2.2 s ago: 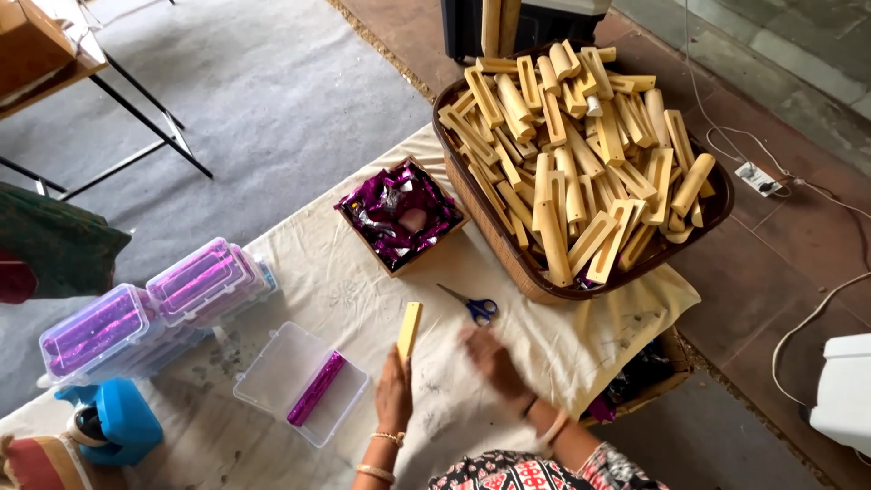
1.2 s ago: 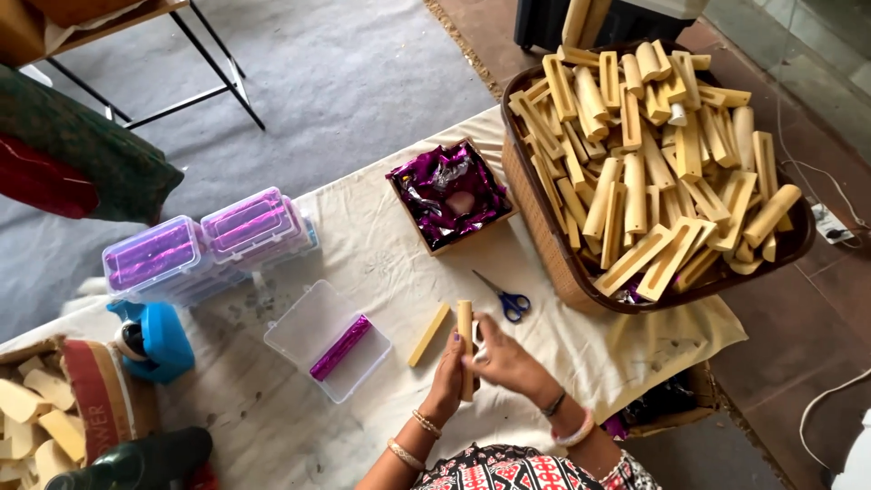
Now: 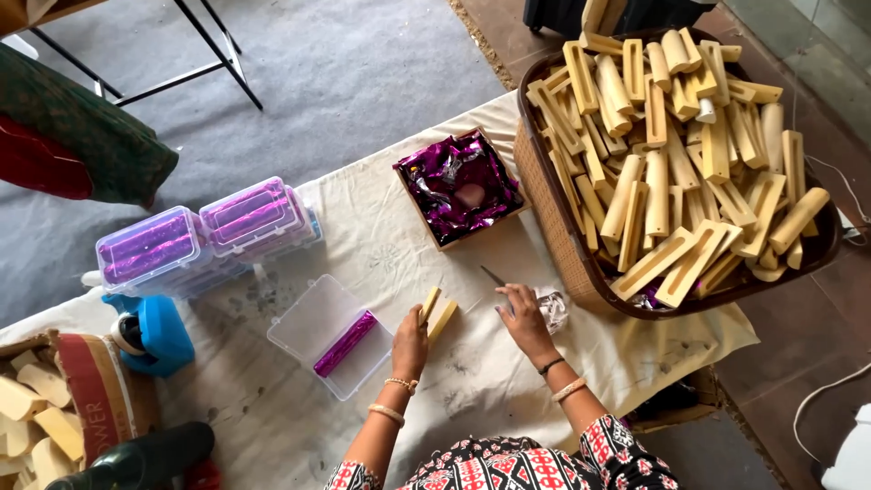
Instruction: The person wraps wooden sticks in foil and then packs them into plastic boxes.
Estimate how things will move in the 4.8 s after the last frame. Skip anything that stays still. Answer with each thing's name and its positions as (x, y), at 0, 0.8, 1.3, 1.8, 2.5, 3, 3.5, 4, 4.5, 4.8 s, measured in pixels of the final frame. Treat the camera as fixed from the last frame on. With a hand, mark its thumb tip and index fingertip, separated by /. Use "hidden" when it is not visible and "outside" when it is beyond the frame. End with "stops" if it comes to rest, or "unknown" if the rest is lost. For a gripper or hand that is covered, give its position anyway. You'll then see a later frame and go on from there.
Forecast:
grooved wooden stick: (427, 308) (422, 312) (422, 312) (422, 312) (422, 312) (422, 312) hidden hidden hidden (414, 323)
purple and silver foil sheet: hidden hidden hidden hidden (449, 210) (443, 225) (426, 310) (417, 348) (395, 356) (348, 382)
clear hinged plastic box: (331, 338) (324, 339) (288, 365) stops
round pale stone: (470, 196) (470, 196) (470, 194) (469, 193) (457, 172) (456, 193) stops
left hand: (424, 324)/(420, 307) (397, 338)/(391, 327) (375, 313)/(371, 302) (451, 185)/(454, 176) (445, 219)/(446, 218) (441, 248)/(438, 240) (395, 297)/(395, 290) (373, 341)/(372, 337) (350, 356)/(361, 368) (324, 369)/(323, 375)
right hand: (498, 307)/(500, 287) (481, 189)/(477, 180) (467, 207)/(480, 183) (465, 206)/(478, 180) (456, 180)/(464, 151) (460, 210)/(461, 177) (437, 265)/(426, 236) (441, 292)/(434, 291) (429, 289)/(428, 301) (427, 316)/(422, 304)

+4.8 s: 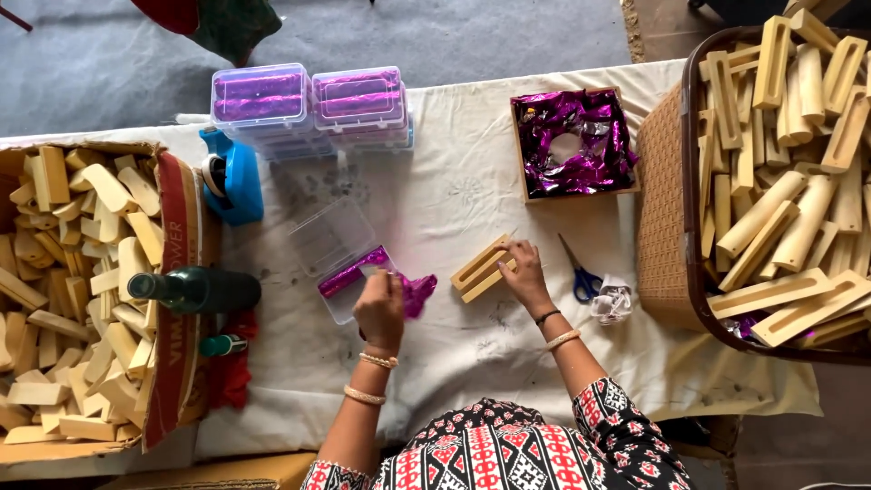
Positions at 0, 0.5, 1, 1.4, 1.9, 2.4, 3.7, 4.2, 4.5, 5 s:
grooved wooden stick: (487, 280) (487, 280) (487, 280) (487, 280) (487, 280) (486, 296) (500, 297) (483, 282) stops
grooved wooden stick: (480, 263) (485, 258) (477, 268) (480, 264) (476, 267) (482, 289) (493, 296) (487, 276) (477, 281) (482, 282)
purple and silver foil sheet: (412, 293) (455, 323) (449, 331) (453, 340) (446, 343) (444, 341) (465, 330) (478, 303) (476, 295) (477, 290)
left hand: (395, 273)/(391, 279) (481, 332)/(481, 312) (459, 332)/(460, 317) (465, 312)/(455, 299) (466, 310)/(458, 310) (470, 321)/(461, 283) (436, 287)/(438, 274) (473, 259)/(481, 249) (462, 286)/(464, 267) (453, 291)/(455, 270)
right hand: (499, 261)/(498, 247) (476, 288)/(474, 280) (494, 271)/(483, 246) (506, 296)/(497, 263) (496, 256)/(493, 252) (499, 294)/(492, 272) (492, 302)/(489, 296) (494, 298)/(501, 281) (491, 301)/(492, 278) (507, 299)/(504, 274)

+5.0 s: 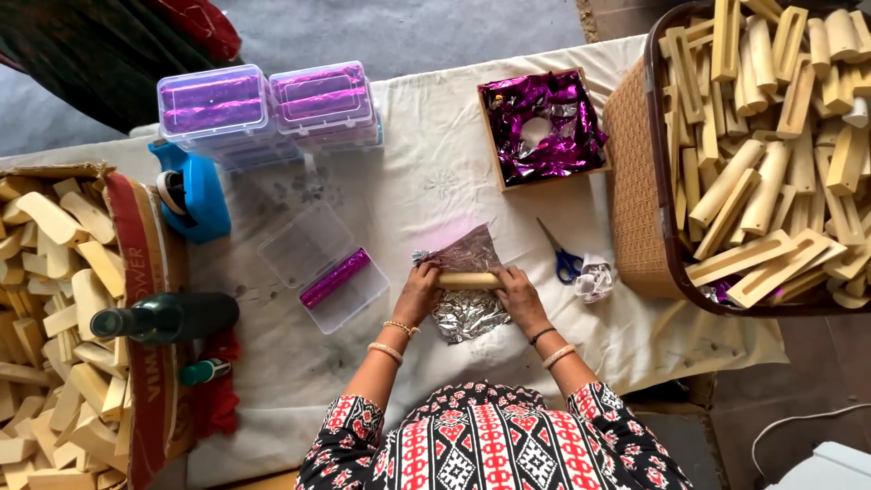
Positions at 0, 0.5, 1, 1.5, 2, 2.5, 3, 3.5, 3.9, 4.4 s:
grooved wooden stick: (470, 284) (473, 279) (473, 283) (469, 282) (471, 272) (471, 258) (464, 264) (457, 268) (458, 271) (449, 276)
grooved wooden stick: (470, 279) (473, 274) (472, 277) (468, 276) (471, 267) (469, 255) (464, 262) (456, 264) (457, 265) (449, 272)
right hand: (496, 294)/(491, 269) (496, 281)/(494, 256) (498, 275)/(493, 263) (495, 284)/(491, 259) (500, 291)/(512, 266) (500, 280)/(507, 265) (489, 263)/(488, 245) (485, 264)/(476, 249) (460, 244)/(449, 214) (472, 267)/(471, 263)

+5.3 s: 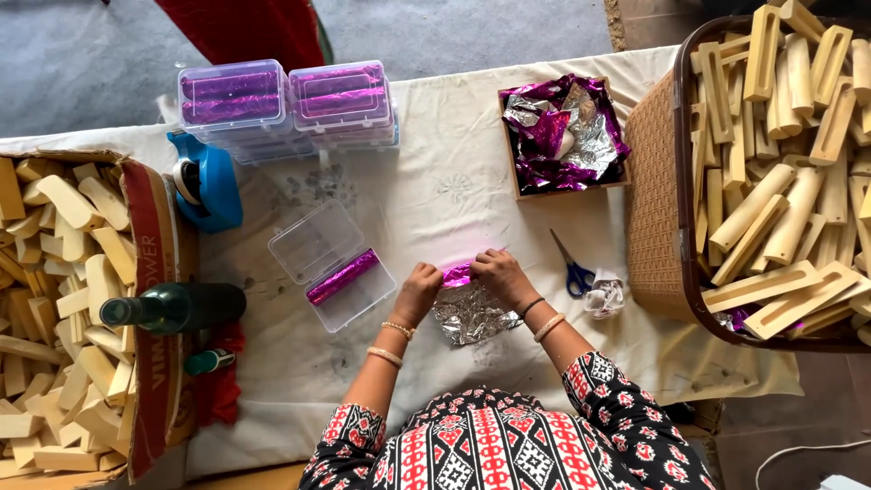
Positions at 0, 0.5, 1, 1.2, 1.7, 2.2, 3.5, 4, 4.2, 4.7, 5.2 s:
left hand: (441, 283)/(440, 279) (434, 299)/(443, 289) (432, 297)/(440, 291) (433, 299)/(439, 294) (444, 298)/(433, 297) (444, 288)/(440, 267) (438, 291)/(443, 285) (436, 295)/(443, 285) (437, 297)/(445, 288) (439, 292)/(444, 287) (441, 291)/(443, 289)
right hand: (474, 277)/(475, 273) (476, 279)/(476, 274) (479, 278)/(486, 273) (482, 279)/(475, 254) (483, 278)/(474, 257) (491, 275)/(477, 255) (498, 271)/(486, 260) (501, 275)/(487, 259) (503, 278)/(485, 262) (507, 273)/(487, 263) (496, 275)/(486, 263)

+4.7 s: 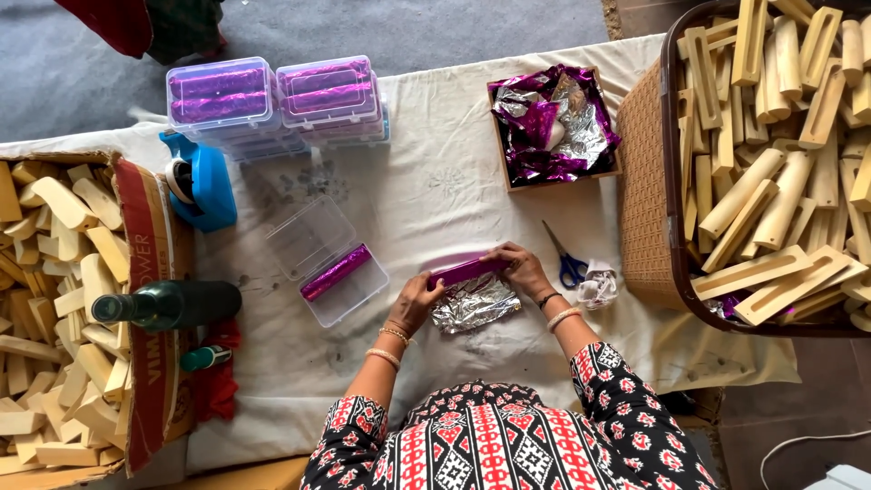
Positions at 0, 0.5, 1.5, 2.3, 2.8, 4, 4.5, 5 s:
purple and silver foil sheet: (471, 290) (471, 291) (471, 293) (473, 296) (470, 296) (471, 302) (470, 304) (471, 311)
left hand: (434, 288)/(439, 283) (437, 287)/(438, 285) (440, 298)/(442, 275) (441, 296)/(445, 281) (443, 301)/(444, 278) (443, 312)/(449, 304) (448, 317)/(451, 308) (447, 326)/(459, 313)
right hand: (502, 268)/(481, 258) (491, 270)/(480, 258) (495, 281)/(486, 264) (489, 288)/(477, 270) (488, 286)/(478, 270) (488, 301)/(483, 284) (491, 304)/(484, 287) (496, 313)/(488, 300)

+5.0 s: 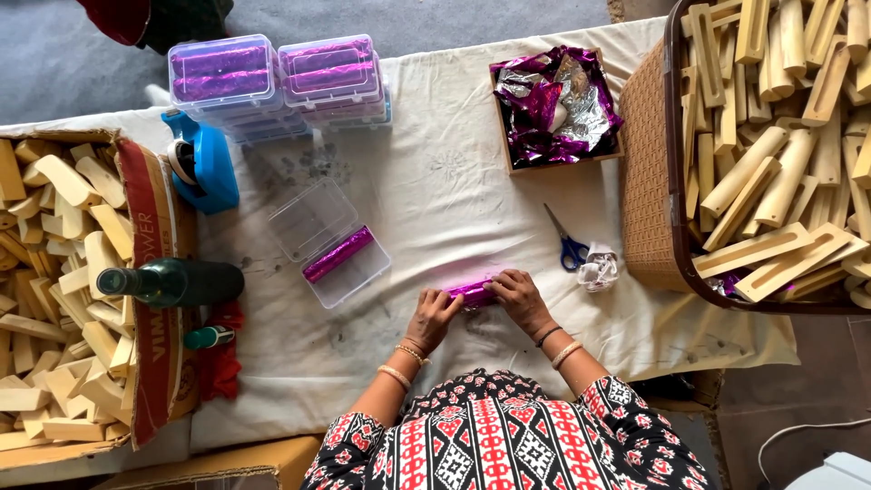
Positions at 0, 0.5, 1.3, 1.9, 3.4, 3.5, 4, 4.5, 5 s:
purple and silver foil sheet: (471, 294) (469, 296) (482, 299) (462, 316) (344, 272) (342, 273) (337, 281) stops
left hand: (448, 309)/(459, 296) (451, 312)/(462, 298) (464, 302)/(463, 295) (446, 320)/(444, 311) (337, 294)/(313, 273) (335, 297)/(309, 277) (326, 303)/(304, 286) (322, 303)/(308, 290) (327, 301)/(313, 290)
right hand: (496, 296)/(489, 283) (490, 299)/(484, 280) (499, 303)/(490, 287) (477, 318)/(476, 306) (366, 258)/(358, 247) (363, 258)/(355, 248) (353, 265)/(349, 258) (352, 269)/(354, 263) (357, 269)/(360, 263)

